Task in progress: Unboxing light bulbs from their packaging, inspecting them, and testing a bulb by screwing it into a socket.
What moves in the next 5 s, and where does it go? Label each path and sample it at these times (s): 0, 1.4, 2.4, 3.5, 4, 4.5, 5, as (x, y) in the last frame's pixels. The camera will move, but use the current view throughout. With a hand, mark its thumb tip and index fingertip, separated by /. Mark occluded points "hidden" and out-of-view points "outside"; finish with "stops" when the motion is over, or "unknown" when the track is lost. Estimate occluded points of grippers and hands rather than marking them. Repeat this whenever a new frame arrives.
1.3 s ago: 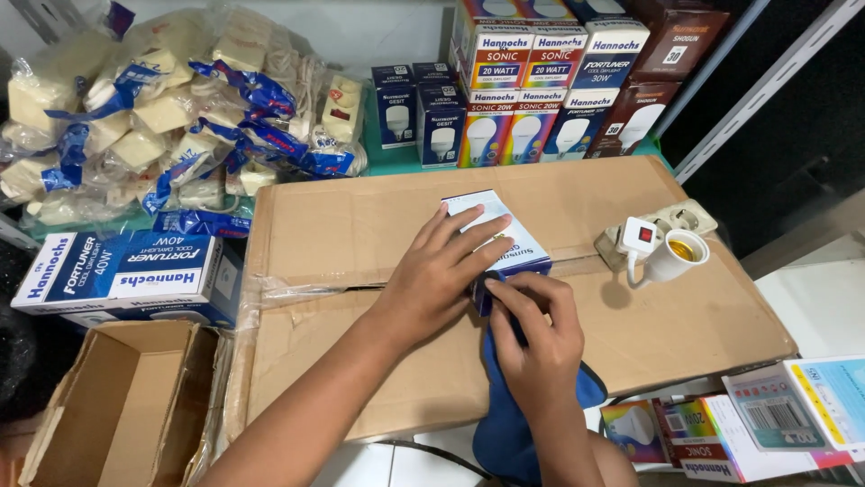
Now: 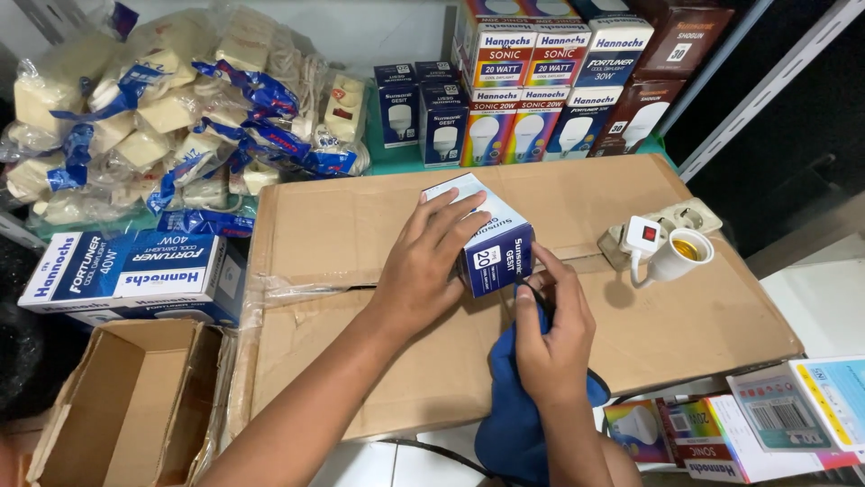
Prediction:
blue and white Sunsonic bulb box: (481, 235) (486, 227) (479, 240) (487, 254) (489, 244) (503, 254) (506, 260)
white LED light bulb: hidden hidden hidden (492, 273) (494, 270) (523, 301) (531, 290)
left hand: (469, 270)/(486, 216) (483, 258)/(496, 221) (493, 294)/(466, 202) (489, 282)/(463, 246) (486, 277)/(468, 244) (498, 288)/(502, 249) (506, 265)/(521, 260)
right hand: (526, 297)/(532, 249) (533, 289)/(546, 281) (542, 292)/(557, 273) (520, 298)/(505, 280) (503, 293)/(521, 248) (502, 297)/(509, 267) (490, 284)/(535, 268)

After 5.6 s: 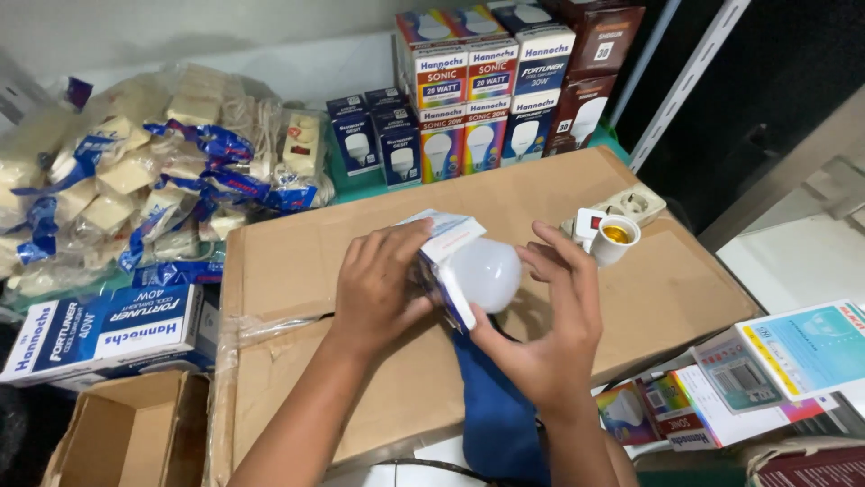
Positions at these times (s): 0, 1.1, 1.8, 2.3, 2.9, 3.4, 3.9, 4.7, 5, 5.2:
blue and white Sunsonic bulb box: (441, 252) (414, 219) stops
white LED light bulb: (481, 275) (693, 197) (673, 204) (680, 207) (676, 210) (677, 212) (679, 211) (678, 209) (667, 204) (678, 208)
left hand: (442, 290)/(430, 231) (616, 260)/(611, 228) (616, 280)/(615, 252) (619, 280)/(613, 246) (614, 284)/(616, 252) (614, 285)/(616, 254) (613, 287)/(618, 244) stops
right hand: (471, 308)/(514, 253) (663, 238)/(777, 184) (645, 265)/(754, 179) (660, 269)/(773, 194) (624, 261)/(735, 190) (628, 266)/(733, 190) (630, 270)/(758, 188) (630, 265)/(744, 184) (639, 259)/(754, 192) (645, 270)/(778, 193)

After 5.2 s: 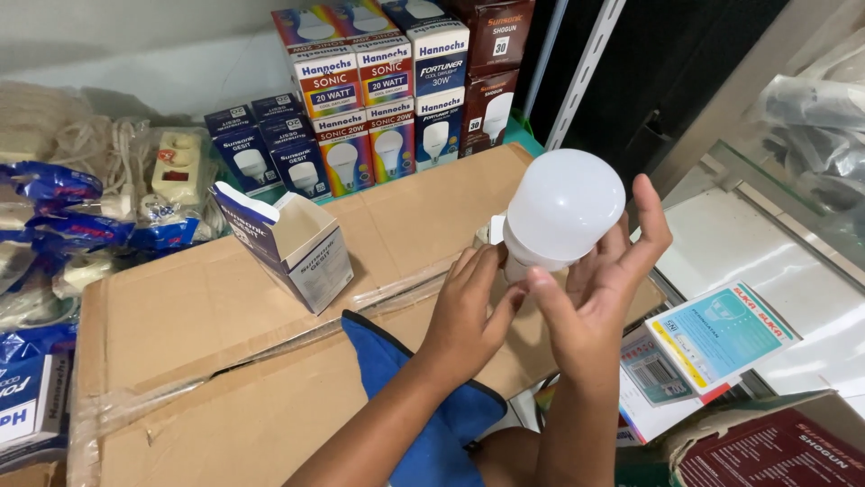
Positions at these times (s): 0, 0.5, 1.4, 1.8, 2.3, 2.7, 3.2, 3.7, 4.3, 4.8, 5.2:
white LED light bulb: (560, 212) (552, 208) (558, 213) (553, 207) (556, 214) (558, 214) (557, 211) (542, 195) stops
left hand: (518, 293)/(514, 253) (523, 285)/(516, 252) (527, 285)/(518, 260) (523, 284)/(515, 261) (527, 282)/(518, 259) (529, 286)/(519, 260) (527, 288)/(519, 263) (530, 281)/(516, 250) (522, 274)/(517, 247) (513, 269)/(507, 240) (510, 269)/(506, 242)
right hand: (538, 280)/(649, 188) (550, 272)/(642, 186) (510, 266)/(613, 176) (519, 277)/(626, 195) (557, 271)/(618, 200) (547, 268)/(623, 202) (541, 266)/(613, 188) (573, 222)/(553, 205) (523, 260)/(521, 238) (511, 261)/(527, 264) (518, 271)/(517, 252)

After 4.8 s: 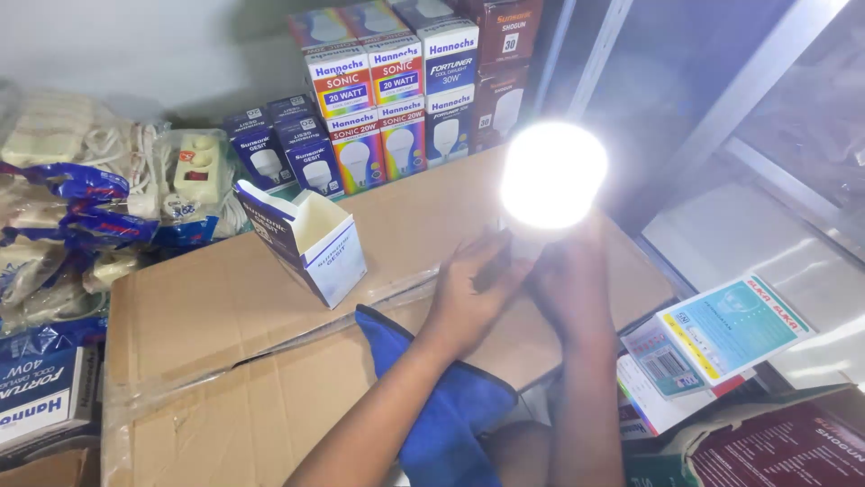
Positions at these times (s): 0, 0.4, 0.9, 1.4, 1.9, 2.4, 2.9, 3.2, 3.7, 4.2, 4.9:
white LED light bulb: (551, 183) (551, 183) (551, 183) (551, 183) (565, 205) (555, 202) (564, 202) (568, 204) (571, 210) (560, 205) (564, 216)
left hand: (524, 266)/(518, 238) (521, 266)/(516, 240) (524, 268)/(523, 246) (524, 273)/(522, 240) (530, 279)/(531, 247) (528, 276)/(534, 244) (531, 278)/(529, 252) (533, 277)/(530, 250) (530, 279)/(529, 251) (531, 282)/(526, 253) (528, 288)/(529, 252)
right hand: (522, 259)/(538, 263) (530, 269)/(528, 250) (523, 268)/(544, 228) (595, 229)/(582, 187) (516, 258)/(595, 187) (526, 261)/(583, 190) (545, 261)/(589, 180) (599, 237)/(571, 186) (611, 240)/(585, 181) (591, 256)/(578, 184) (568, 275)/(580, 185)

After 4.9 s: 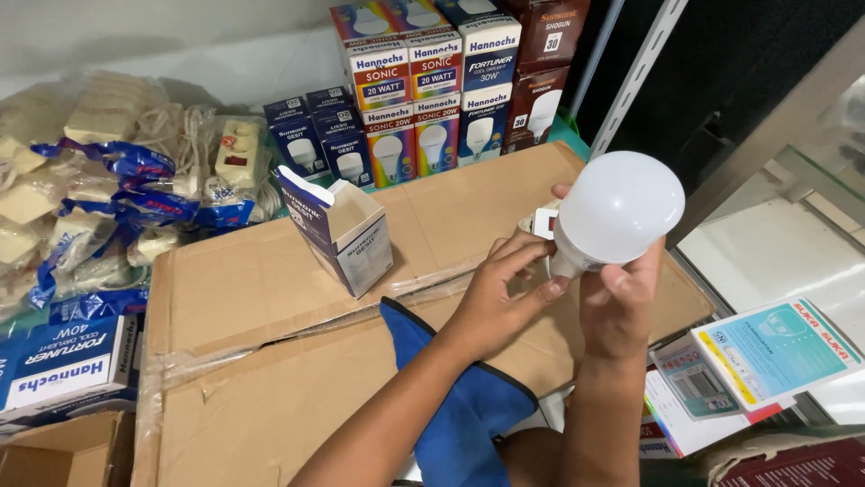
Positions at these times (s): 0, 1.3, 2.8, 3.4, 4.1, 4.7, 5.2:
blue and white Sunsonic bulb box: (346, 238) (346, 238) (346, 238) (342, 258) (333, 274) (358, 262) (371, 277)
white LED light bulb: (615, 212) (620, 204) (735, 251) (588, 242) (431, 270) (433, 257) (446, 239)
left hand: (565, 287)/(568, 250) (564, 282)/(567, 248) (537, 263)/(540, 215) (338, 289)/(331, 283) (357, 306)/(318, 277) (338, 319)/(324, 239) (353, 338)/(349, 250)
right hand: (611, 276)/(628, 182) (617, 267)/(618, 198) (694, 299)/(754, 210) (548, 310)/(606, 222) (404, 326)/(439, 258) (390, 313)/(441, 239) (414, 293)/(488, 216)

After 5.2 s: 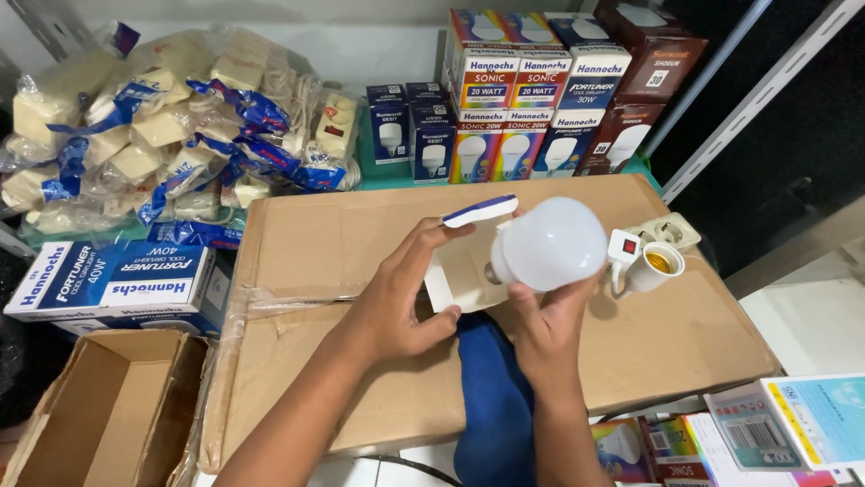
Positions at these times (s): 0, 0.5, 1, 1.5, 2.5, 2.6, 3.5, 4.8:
white LED light bulb: (547, 246) (476, 249) (475, 252) (471, 256) hidden hidden hidden hidden
left hand: (454, 314)/(471, 234) (440, 284)/(456, 214) (429, 257)/(456, 216) (440, 253)/(468, 223) (482, 302)/(475, 252) (481, 298)/(469, 239) (471, 287)/(468, 248) (471, 279)/(469, 249)
right hand: (512, 287)/(594, 235) (457, 288)/(516, 212) (461, 292)/(510, 226) (470, 281)/(464, 251) (496, 273)/(505, 232) (490, 270)/(495, 246) (502, 272)/(499, 269) (506, 270)/(501, 222)

